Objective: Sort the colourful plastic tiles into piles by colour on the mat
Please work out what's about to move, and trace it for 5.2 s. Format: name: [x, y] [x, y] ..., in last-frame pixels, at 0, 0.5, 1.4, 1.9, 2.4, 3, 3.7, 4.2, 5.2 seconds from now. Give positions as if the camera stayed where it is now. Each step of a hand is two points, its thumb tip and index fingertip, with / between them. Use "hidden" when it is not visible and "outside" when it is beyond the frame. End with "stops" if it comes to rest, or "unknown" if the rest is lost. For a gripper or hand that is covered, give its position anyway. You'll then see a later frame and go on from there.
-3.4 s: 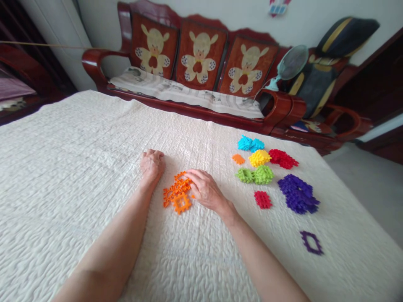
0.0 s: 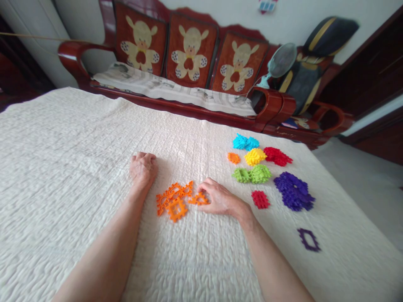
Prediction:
orange triangle tile: [200, 199] [192, 188] [198, 184] [198, 182] [199, 182] [200, 182] [236, 156] hidden hidden
orange triangle tile: [189, 189] [189, 189] [191, 182] [191, 182] [192, 183] [193, 181] [232, 157] hidden hidden
right hand: [202, 207]/[199, 197] [193, 194]/[184, 181] [195, 189]/[193, 175] [201, 187]/[196, 177] [205, 187]/[197, 179] [205, 187]/[199, 179] [241, 161]/[240, 155] [210, 169]/[205, 165] [163, 210]/[169, 196]

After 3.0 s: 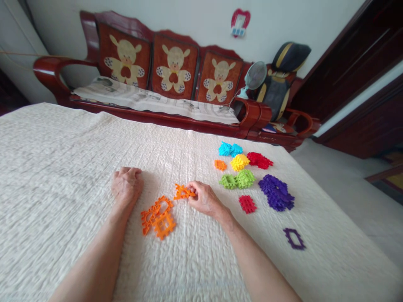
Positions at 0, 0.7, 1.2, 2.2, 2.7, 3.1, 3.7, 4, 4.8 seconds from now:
orange triangle tile: [186, 193] [221, 164] hidden hidden hidden hidden hidden hidden hidden
orange triangle tile: [181, 192] [219, 164] hidden hidden hidden hidden hidden hidden hidden
bunch of orange tiles: [155, 212] [155, 212] [155, 212] [156, 216] [188, 184] [194, 182] [193, 189] [192, 189] [175, 228]
right hand: [193, 197]/[187, 190] [227, 168]/[226, 162] [197, 178]/[192, 175] [150, 227]/[156, 211] [188, 185]/[182, 184] [199, 180]/[195, 179] [192, 198]/[189, 184] [189, 195]/[190, 183] [172, 240]/[172, 218]

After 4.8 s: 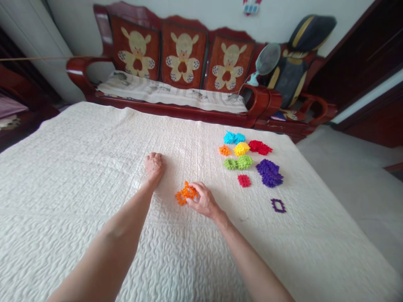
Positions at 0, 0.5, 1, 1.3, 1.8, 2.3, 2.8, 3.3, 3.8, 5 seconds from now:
bunch of orange tiles: [190, 192] [185, 195] [183, 197] [189, 190] [222, 146] [223, 148] hidden hidden hidden hidden
orange square frame tile: [182, 198] [182, 197] [183, 198] [190, 190] [224, 146] [225, 147] hidden hidden hidden hidden
left hand: [161, 157]/[162, 157] [161, 159]/[162, 157] [162, 158]/[163, 158] [162, 159]/[162, 158] [162, 158]/[162, 158] [162, 158]/[162, 158] [162, 158]/[161, 158] [162, 159]/[161, 158] [185, 159]/[182, 155] [174, 160]/[175, 159]
right hand: [188, 199]/[187, 186] [185, 204]/[184, 188] [180, 202]/[181, 188] [188, 195]/[189, 182] [222, 148]/[226, 144] [222, 149]/[227, 143] [207, 168]/[204, 166] stops

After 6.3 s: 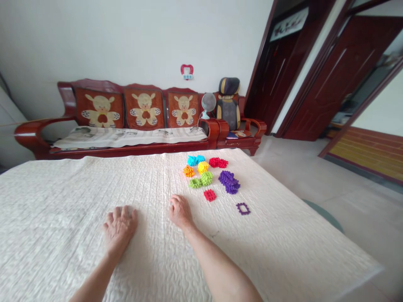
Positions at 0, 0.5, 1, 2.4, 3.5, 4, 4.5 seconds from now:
purple square frame tile: [243, 208] [243, 208] [243, 208] [243, 208] [240, 194] [243, 181] hidden
right hand: [173, 207]/[168, 202] [174, 208]/[170, 206] [174, 208]/[170, 208] [173, 210]/[171, 212] [237, 195]/[238, 190] [239, 183]/[243, 178] unknown

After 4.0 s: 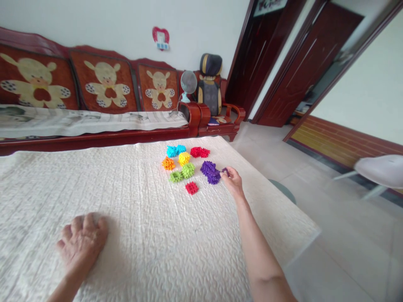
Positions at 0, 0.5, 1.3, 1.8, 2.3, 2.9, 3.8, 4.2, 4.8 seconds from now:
purple square frame tile: [225, 173] hidden hidden hidden [200, 177] hidden hidden hidden hidden
pile of purple tiles: [210, 172] [210, 172] [211, 172] [196, 180] [152, 200] [141, 214] [117, 221] stops
pile of green tiles: [183, 174] [183, 174] [183, 174] [178, 175] [133, 182] [118, 188] stops
red square tile: [191, 188] [191, 188] [191, 188] [191, 188] [191, 188] [179, 196] [116, 232] stops
pile of light blue tiles: [176, 150] [176, 150] [176, 150] [176, 150] [176, 150] [176, 150] [174, 151] [173, 155] [147, 184]
pile of orange tiles: [168, 164] [168, 164] [168, 164] [168, 164] [168, 164] [168, 164] [168, 164] [168, 164] [158, 196]
left hand: [101, 217]/[98, 221] [100, 217]/[97, 219] [80, 204]/[75, 205] [79, 204]/[75, 205] [66, 205]/[67, 204] [69, 205]/[70, 203] [70, 204]/[74, 203] [72, 203]/[75, 204] [74, 204]/[75, 203]

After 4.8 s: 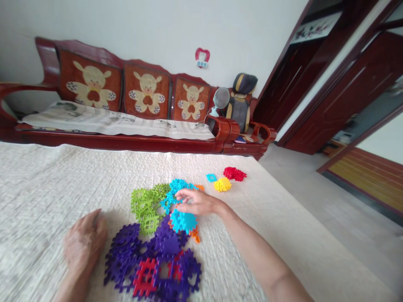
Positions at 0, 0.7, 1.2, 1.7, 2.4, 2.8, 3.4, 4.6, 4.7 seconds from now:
pile of purple tiles: [151, 258] [151, 258] [151, 258] [151, 258] [151, 258] [151, 258] [142, 272] [49, 254] [43, 255]
pile of light blue tiles: [179, 206] [172, 232] [172, 232] [172, 232] [172, 232] [169, 229] [161, 252] [67, 248] [53, 257]
pile of orange tiles: [193, 226] [186, 220] [186, 220] [186, 220] [186, 220] hidden hidden [87, 253] [114, 245]
pile of yellow tiles: [222, 185] [213, 201] [201, 220] stops
pile of red tiles: [235, 174] [235, 174] [235, 174] [230, 176] [212, 203] [215, 199] stops
left hand: [101, 215]/[100, 212] [101, 215]/[100, 212] [103, 213]/[100, 213] [102, 215]/[102, 216] [102, 217]/[103, 212] [100, 216]/[102, 211] outside/[141, 265] [33, 289]/[46, 258] [71, 292]/[83, 261]
right hand: [181, 200]/[179, 192] [204, 180]/[203, 185] [219, 163]/[219, 164] [223, 168]/[226, 173] [188, 178]/[189, 182] [166, 201]/[172, 208] [221, 217]/[222, 210] [102, 260]/[92, 251] [139, 244]/[132, 235]

